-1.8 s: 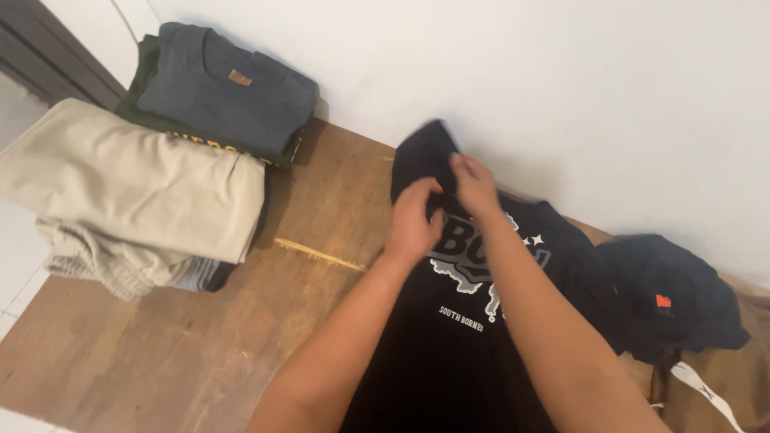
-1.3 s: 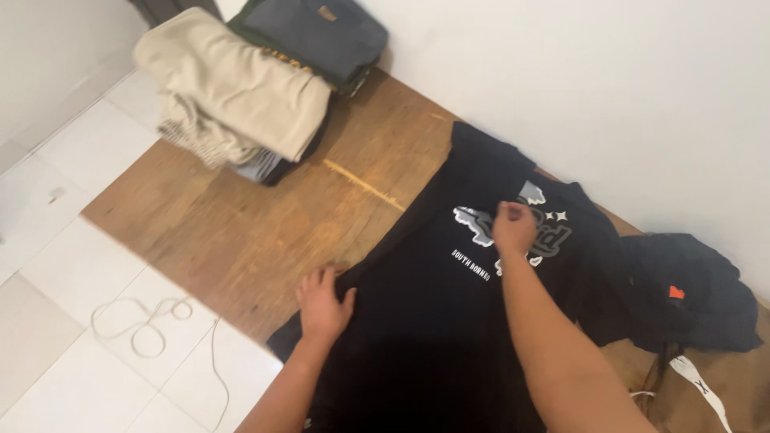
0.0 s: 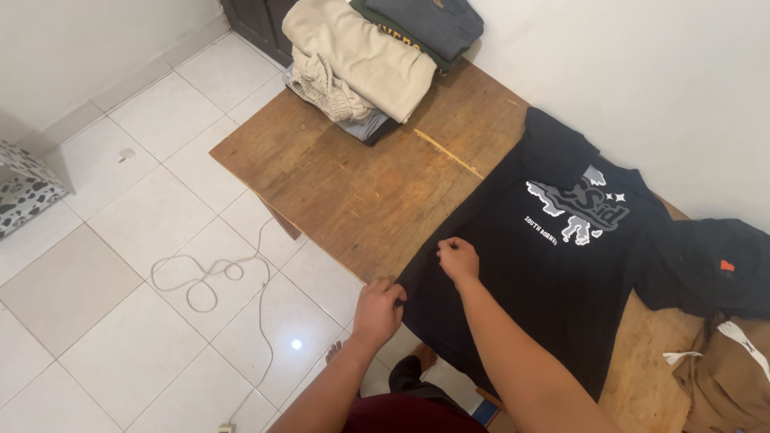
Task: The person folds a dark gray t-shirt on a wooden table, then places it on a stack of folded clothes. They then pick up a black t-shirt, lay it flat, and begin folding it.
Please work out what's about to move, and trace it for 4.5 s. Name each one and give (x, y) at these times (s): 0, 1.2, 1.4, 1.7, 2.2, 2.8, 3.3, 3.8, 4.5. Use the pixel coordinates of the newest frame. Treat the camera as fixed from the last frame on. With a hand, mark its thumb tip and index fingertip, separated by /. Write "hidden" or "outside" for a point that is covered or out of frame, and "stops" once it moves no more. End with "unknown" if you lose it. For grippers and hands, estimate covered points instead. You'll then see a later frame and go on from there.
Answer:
black t-shirt with white and gray print: (529, 259) (535, 255) (538, 256) (540, 244) (536, 249) (554, 241) (557, 254) (558, 257) (544, 262)
left hand: (397, 308)/(401, 299) (421, 329)/(421, 319) (444, 314)/(438, 306) (490, 264)/(487, 256) (502, 209)/(491, 196) (517, 197)/(515, 198) (528, 263)/(525, 258) (462, 290)/(451, 277) (415, 314)/(413, 278)
right hand: (441, 241)/(440, 246) (470, 237)/(476, 241) (487, 232)/(491, 239) (550, 207)/(554, 209) (575, 164)/(590, 169) (611, 139)/(625, 141) (642, 198)/(657, 201) (553, 188)/(562, 187) (447, 291)/(452, 291)

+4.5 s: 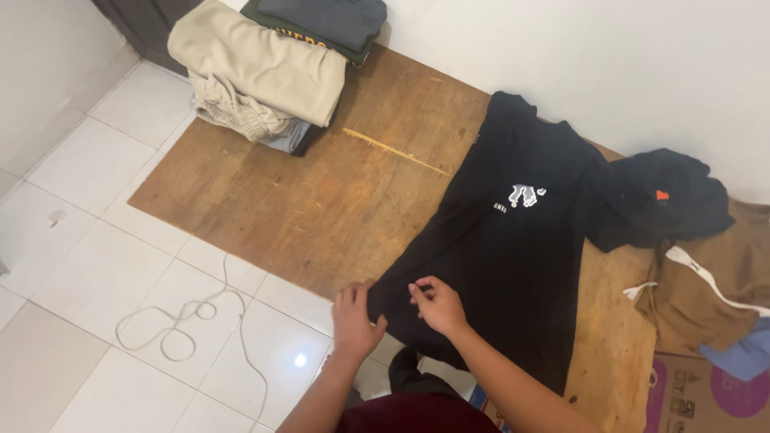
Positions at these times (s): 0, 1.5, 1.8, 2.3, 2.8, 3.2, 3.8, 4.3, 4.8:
black t-shirt with white and gray print: (499, 238) (509, 255) (512, 255) (516, 248) (528, 254) (528, 250) (521, 236) (512, 231) (508, 234)
left hand: (382, 319)/(372, 283) (387, 340)/(398, 326) (409, 346)/(401, 328) (405, 333)/(400, 327) (430, 336)/(463, 298) (435, 357)/(463, 291) (498, 281)/(471, 270) (509, 164)/(516, 143) (500, 170)/(510, 145)
right hand: (412, 287)/(418, 285) (444, 321)/(445, 332) (453, 295)/(441, 301) (477, 296)/(464, 304) (481, 309)/(483, 302) (492, 295)/(488, 290) (576, 198)/(568, 198) (570, 163)/(579, 176) (561, 168)/(577, 172)

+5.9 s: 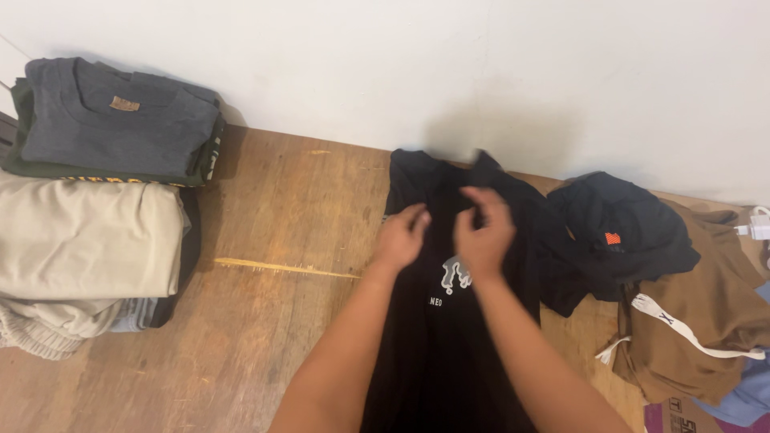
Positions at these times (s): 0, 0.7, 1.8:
left hand: (424, 218)/(417, 202) (400, 192)/(399, 183) (406, 202)/(390, 198)
right hand: (468, 217)/(465, 198) (438, 190)/(425, 156) (412, 155)/(418, 152)

